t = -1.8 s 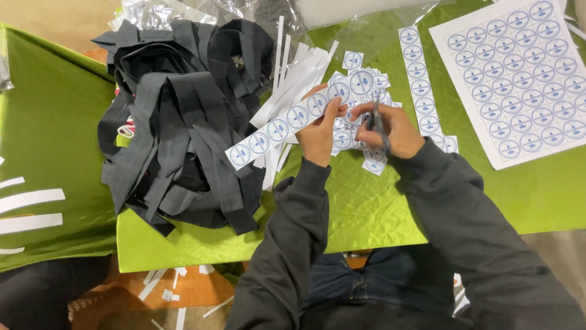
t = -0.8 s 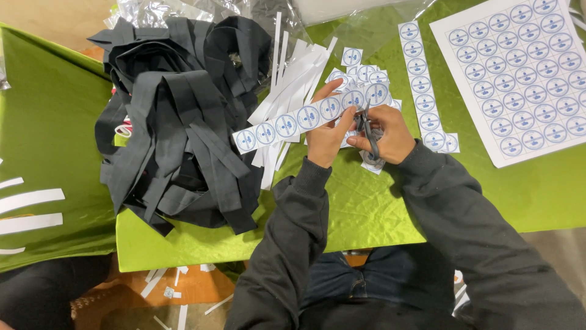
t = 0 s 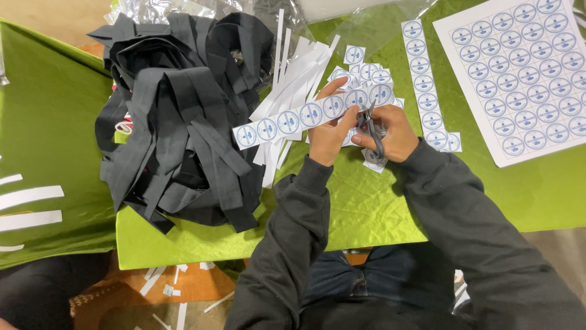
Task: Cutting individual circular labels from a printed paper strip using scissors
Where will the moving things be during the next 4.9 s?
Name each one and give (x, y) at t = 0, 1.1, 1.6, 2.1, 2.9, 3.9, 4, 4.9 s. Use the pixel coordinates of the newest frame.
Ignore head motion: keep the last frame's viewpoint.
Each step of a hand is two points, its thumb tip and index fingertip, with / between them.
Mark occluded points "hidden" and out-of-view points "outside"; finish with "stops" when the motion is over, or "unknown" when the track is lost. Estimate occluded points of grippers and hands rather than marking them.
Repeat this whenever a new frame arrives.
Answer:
grey-handled scissors: (371, 126) (369, 122) (369, 121) (369, 120) (409, 91) (368, 127) stops
left hand: (359, 108)/(345, 78) (353, 105)/(340, 74) (352, 105)/(339, 74) (351, 104)/(338, 75) (359, 110)/(351, 98) (356, 108)/(338, 93) (356, 107)/(338, 93) (357, 107)/(344, 99)
right hand: (351, 140)/(360, 127) (350, 139)/(358, 128) (349, 139)/(360, 129) (349, 139)/(361, 129) (380, 99)/(393, 94) (350, 141)/(354, 120) (349, 141)/(354, 120) (349, 141)/(362, 131)

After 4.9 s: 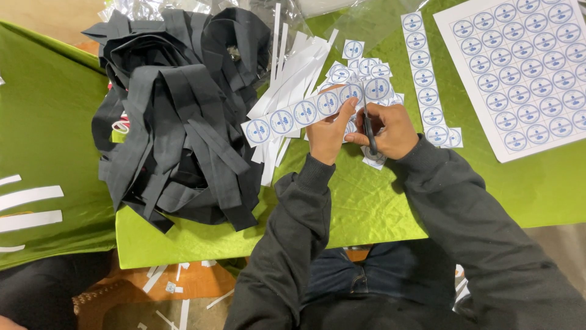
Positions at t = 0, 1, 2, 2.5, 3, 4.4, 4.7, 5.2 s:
grey-handled scissors: (367, 119) (406, 90) (370, 123) (370, 122) (369, 120) (413, 87) (370, 120) (371, 120)
paper strip of round blue labels: (317, 109) (324, 110) (331, 102) (331, 103) (330, 103) (336, 93) (325, 90) (344, 94)
left hand: (356, 104)/(342, 95) (354, 107)/(342, 95) (360, 103)/(351, 97) (360, 104)/(350, 97) (354, 104)/(345, 95) (342, 97)/(342, 94) (338, 97)/(336, 96) (357, 103)/(352, 101)
right hand: (348, 137)/(361, 128) (378, 100)/(390, 95) (350, 136)/(354, 118) (350, 137)/(356, 119) (348, 137)/(356, 124) (385, 91)/(394, 85) (350, 134)/(352, 114) (349, 132)/(354, 109)

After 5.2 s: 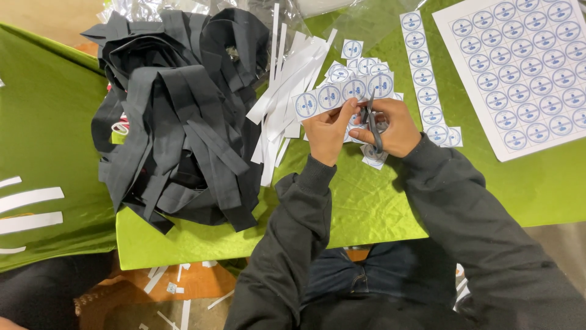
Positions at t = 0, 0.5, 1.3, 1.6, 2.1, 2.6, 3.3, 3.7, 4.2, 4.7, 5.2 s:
grey-handled scissors: (371, 119) (370, 119) (370, 120) (370, 119) (370, 117) (369, 116) (407, 88) (365, 125) (364, 127) (367, 125) (368, 123)
paper strip of round blue labels: (343, 93) (344, 94) (345, 94) (345, 94) (344, 95) (344, 94) (345, 97) (339, 97) (326, 93) (352, 98) (353, 98)
left hand: (356, 102)/(352, 101) (357, 102)/(354, 104) (359, 101)/(355, 103) (359, 101)/(357, 106) (360, 94)/(355, 99) (360, 102)/(354, 104) (344, 97)/(342, 92) (338, 89)/(341, 95) (324, 91)/(324, 89) (359, 101)/(347, 93) (360, 104)/(351, 98)
right hand: (349, 131)/(354, 108) (349, 131)/(354, 110) (350, 132)/(355, 110) (350, 133)/(355, 113) (347, 134)/(359, 123) (348, 134)/(360, 124) (378, 96)/(389, 90) (348, 138)/(349, 115) (344, 141)/(344, 117) (347, 136)/(353, 122) (347, 136)/(355, 124)

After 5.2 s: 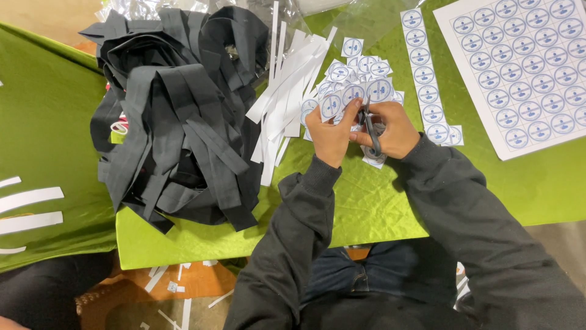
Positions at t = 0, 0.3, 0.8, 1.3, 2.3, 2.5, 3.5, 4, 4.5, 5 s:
grey-handled scissors: (368, 122) (368, 122) (367, 119) (366, 117) (378, 107) (403, 90) (365, 121) stops
paper strip of round blue labels: (353, 97) (353, 97) (352, 97) (351, 96) (341, 102) (354, 102) (358, 89) stops
left hand: (361, 103)/(352, 97) (360, 101)/(350, 98) (361, 100)/(350, 95) (359, 105)/(349, 101) (358, 99)/(351, 98) (358, 107)/(356, 108) (346, 99)/(346, 110) stops
right hand: (347, 135)/(355, 123) (347, 135)/(355, 122) (346, 134)/(353, 122) (342, 137)/(354, 123) (351, 123)/(361, 109) (375, 99)/(384, 93) (348, 137)/(351, 117) (348, 138)/(353, 117) (347, 140)/(352, 120) (347, 138)/(359, 126)

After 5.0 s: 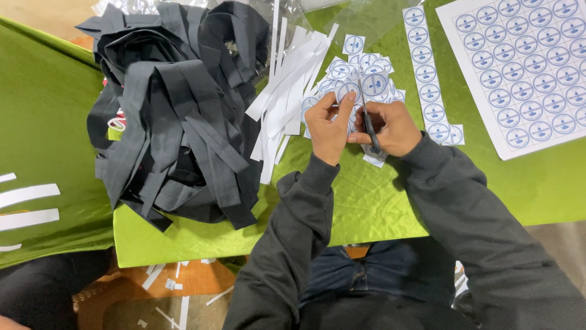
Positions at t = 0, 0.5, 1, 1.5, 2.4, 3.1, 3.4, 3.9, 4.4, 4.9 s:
grey-handled scissors: (366, 117) (366, 116) (365, 115) (387, 100) (429, 69) (377, 120) (393, 101) (422, 80) (480, 130) (409, 131)
paper strip of round blue labels: (360, 90) (360, 90) (359, 90) (347, 92) (343, 99) hidden hidden hidden hidden hidden
paper strip of round blue labels: (426, 73) (426, 73) (426, 73) (426, 73) (426, 72) (364, 108) (335, 96) (315, 92) (300, 102) (296, 103)
small square label with blue logo: (456, 134) (456, 134) (456, 134) (456, 134) (456, 134) (456, 134) (456, 134) (456, 134) (456, 134) (400, 127)
small square label with blue logo: hidden hidden hidden hidden hidden (439, 125) (439, 125) (439, 125) (439, 125) (410, 106)
left hand: (349, 96)/(348, 109) (347, 97)/(348, 106) (349, 97)/(348, 105) (348, 96)/(349, 96) (351, 100)/(344, 92) (363, 106)/(363, 103) (326, 87)/(338, 92) (343, 92)/(342, 79) (326, 91)/(317, 81) (321, 90)/(311, 77)
right hand: (348, 136)/(359, 124) (348, 137)/(359, 126) (347, 136)/(360, 125) (358, 114)/(373, 103) (422, 78)/(436, 69) (367, 111)/(367, 107) (373, 103)/(381, 89) (388, 91)/(398, 80) (458, 125)/(476, 109) (395, 140)/(408, 123)

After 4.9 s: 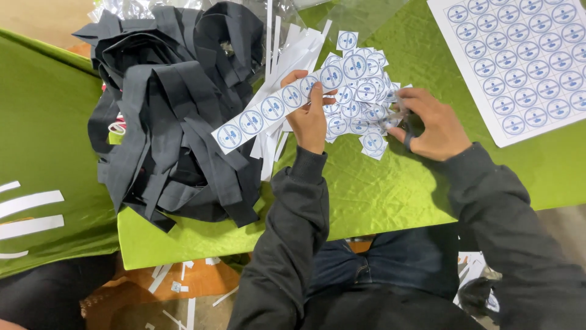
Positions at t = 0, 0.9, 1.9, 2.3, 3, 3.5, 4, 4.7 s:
grey-handled scissors: (405, 121) (376, 183) (407, 66) (363, 117) (354, 118) (360, 114) (398, 78) (356, 116)
paper strip of round blue labels: (291, 98) (295, 99) (303, 99) (288, 102) (300, 104) (294, 104) (310, 102) (298, 99)
small square label with blue logo: (404, 96) (413, 88) stops
left hand: (316, 84)/(306, 72) (321, 86)/(310, 73) (345, 88)/(340, 77) (324, 82)/(320, 77) (343, 89)/(329, 73) (333, 83)/(320, 71) (347, 90)/(342, 73) (334, 85)/(320, 69)
right hand: (391, 131)/(403, 114) (360, 193)/(358, 169) (374, 74)/(384, 62) (344, 140)/(340, 113) (338, 143)/(344, 113) (341, 132)/(343, 104) (372, 89)/(386, 72) (337, 135)/(342, 110)

